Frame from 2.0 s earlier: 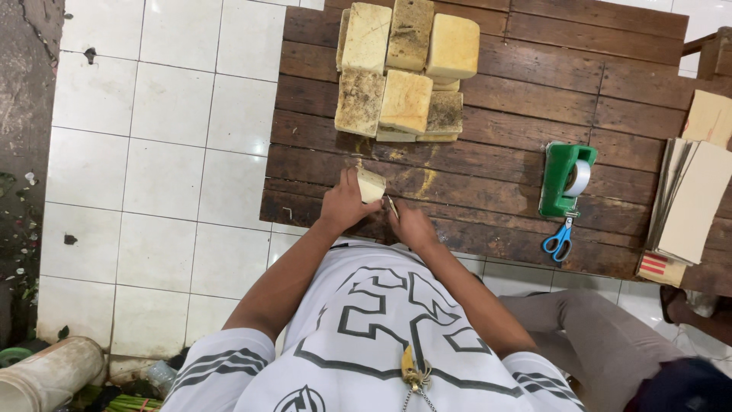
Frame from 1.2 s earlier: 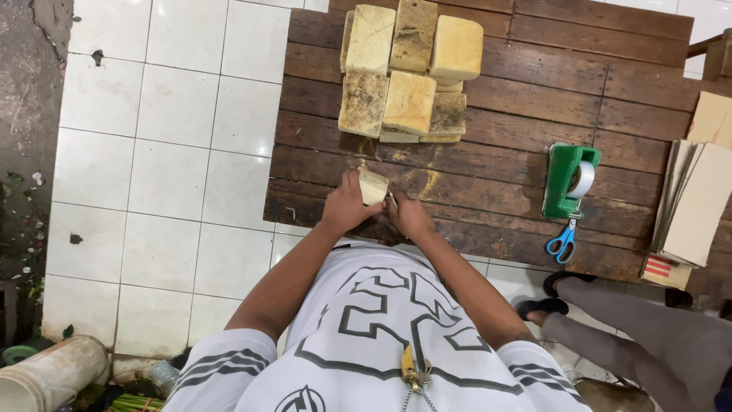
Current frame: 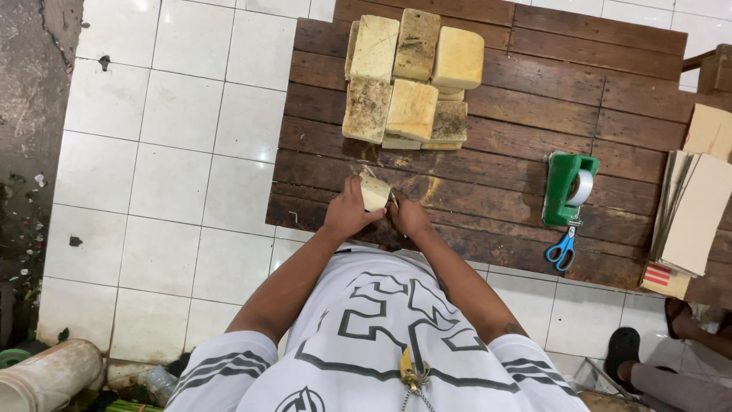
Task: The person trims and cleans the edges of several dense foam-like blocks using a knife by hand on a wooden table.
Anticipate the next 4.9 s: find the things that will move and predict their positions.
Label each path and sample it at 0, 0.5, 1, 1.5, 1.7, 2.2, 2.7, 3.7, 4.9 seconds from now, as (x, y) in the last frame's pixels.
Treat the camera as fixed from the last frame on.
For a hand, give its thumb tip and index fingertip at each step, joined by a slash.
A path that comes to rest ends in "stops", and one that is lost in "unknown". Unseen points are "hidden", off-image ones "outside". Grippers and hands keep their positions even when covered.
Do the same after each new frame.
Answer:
pale yellow foam block: (375, 192) (374, 192) (374, 192) (396, 191) (403, 194) (400, 208) (369, 204) (368, 203) (365, 199)
utility knife: (395, 201) (394, 203) (398, 216) (422, 221) (433, 216) (431, 223) (400, 204) (384, 210) (382, 207)
left hand: (385, 206)/(360, 179) (384, 206)/(360, 179) (382, 206)/(358, 180) (402, 223)/(382, 190) (401, 214)/(375, 181) (395, 208)/(379, 183) (371, 215)/(360, 190) (371, 215)/(357, 191) (367, 209)/(352, 188)
right hand: (389, 204)/(393, 198) (388, 206)/(393, 204) (396, 218)/(400, 212) (402, 206)/(411, 199) (408, 217)/(422, 198) (407, 232)/(418, 204) (404, 207)/(402, 211) (385, 213)/(387, 214) (384, 210)/(387, 212)

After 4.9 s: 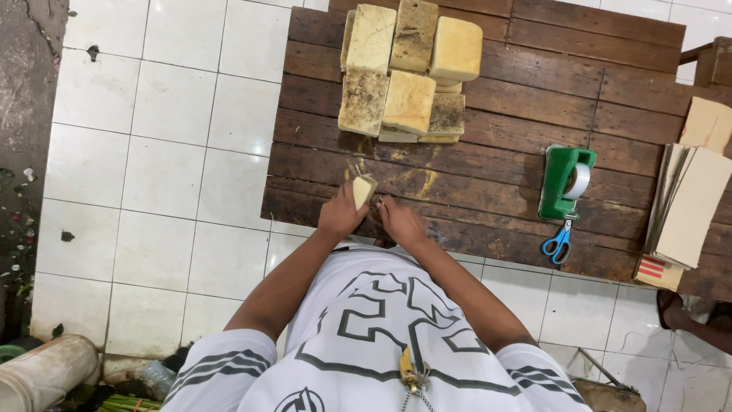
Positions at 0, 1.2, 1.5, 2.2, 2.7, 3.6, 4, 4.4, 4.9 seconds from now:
pale yellow foam block: (363, 193) (370, 188) (372, 190) (373, 192) (374, 190) (380, 189) (361, 193) (361, 199) (365, 204)
utility knife: (380, 201) (381, 192) (385, 192) (390, 192) (393, 194) (408, 192) (399, 194) (393, 206) (395, 209)
left hand: (365, 203)/(349, 182) (377, 197)/(355, 177) (378, 202)/(357, 180) (378, 202)/(356, 178) (379, 204)/(356, 181) (380, 203)/(367, 177) (365, 204)/(367, 179) (363, 211)/(361, 191) (362, 216)/(358, 192)
right hand: (382, 204)/(385, 206) (386, 197)/(385, 200) (389, 194)/(387, 198) (391, 194)/(395, 205) (395, 197)/(399, 205) (409, 189)/(408, 197) (400, 195)/(398, 192) (396, 203)/(394, 203) (398, 208)/(396, 206)

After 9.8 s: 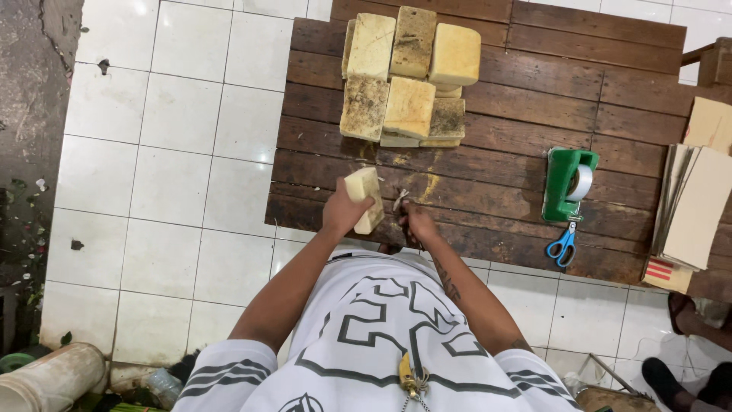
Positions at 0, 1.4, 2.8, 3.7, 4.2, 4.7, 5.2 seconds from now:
utility knife: (403, 208) (387, 204) (386, 201) (387, 198) (386, 197) (387, 199) (391, 205)
right hand: (402, 200)/(400, 208) (389, 201)/(386, 198) (388, 203)/(385, 200) (388, 199)/(384, 199) (388, 199)/(386, 203) stops

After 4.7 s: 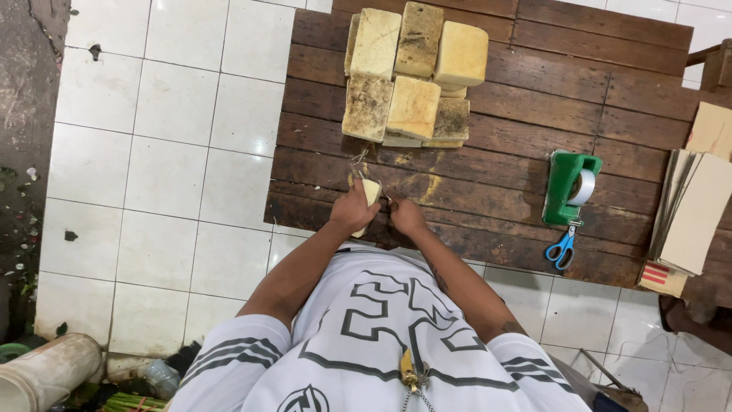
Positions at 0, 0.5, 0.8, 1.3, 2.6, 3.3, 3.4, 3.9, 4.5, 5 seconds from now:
pale yellow foam block: (369, 196) (370, 196) (376, 194) (372, 203) (369, 204) (369, 205) (369, 205) (369, 205) (369, 201) (384, 196)
utility knife: (389, 200) (393, 206) (399, 210) (402, 215) (398, 213) (397, 209) (397, 206) (398, 206) (401, 215) (427, 212)
left hand: (377, 203)/(357, 179) (379, 204)/(357, 180) (369, 210)/(368, 181) (366, 215)/(372, 194) (366, 204)/(370, 198) (367, 205)/(370, 198) (367, 205)/(370, 198) (366, 207)/(370, 199) (365, 212)/(367, 192) (399, 207)/(375, 179)
right hand: (391, 201)/(388, 205) (393, 205)/(391, 207) (404, 208)/(404, 208) (406, 210)/(402, 210) (400, 209)/(397, 210) (399, 203)/(397, 204) (394, 204)/(395, 205) (399, 205)/(394, 207) (402, 205)/(397, 217) (409, 215)/(409, 195)

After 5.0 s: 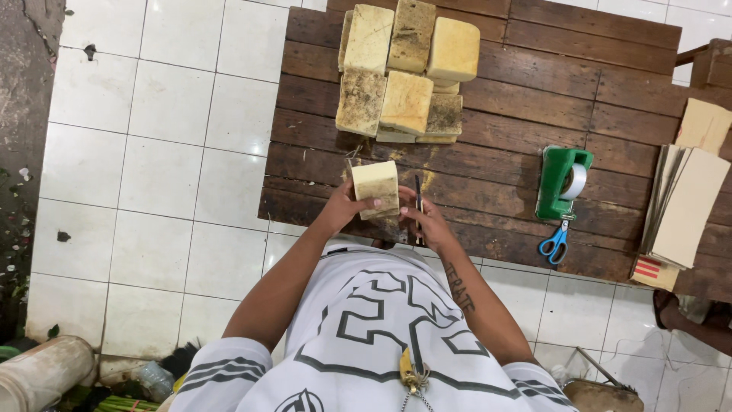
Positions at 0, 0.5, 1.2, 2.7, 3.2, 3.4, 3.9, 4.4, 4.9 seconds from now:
pale yellow foam block: (376, 190) (395, 186) (412, 180) (494, 141) stops
orange-stained foam block: (406, 103) (406, 103) (406, 103) (406, 103) (406, 103) (406, 103) (405, 102) (419, 113) (396, 181)
utility knife: (419, 206) (421, 217) (443, 207) (511, 174) (530, 157) (504, 127) (436, 136) (449, 152) (442, 198)
left hand: (390, 199)/(367, 173) (377, 174)/(376, 168) (382, 195)/(381, 187) (351, 208)/(347, 198) (352, 208)/(347, 198) (352, 209)/(347, 198) (350, 210)/(348, 198) (349, 195)/(348, 186) (380, 168)/(358, 142)
right hand: (401, 209)/(401, 190) (415, 198)/(407, 197) (425, 199)/(430, 187) (506, 156)/(507, 160) (525, 154)/(530, 149) (493, 128)/(503, 118) (418, 117)/(438, 117) (431, 134)/(441, 132) (416, 195)/(423, 181)

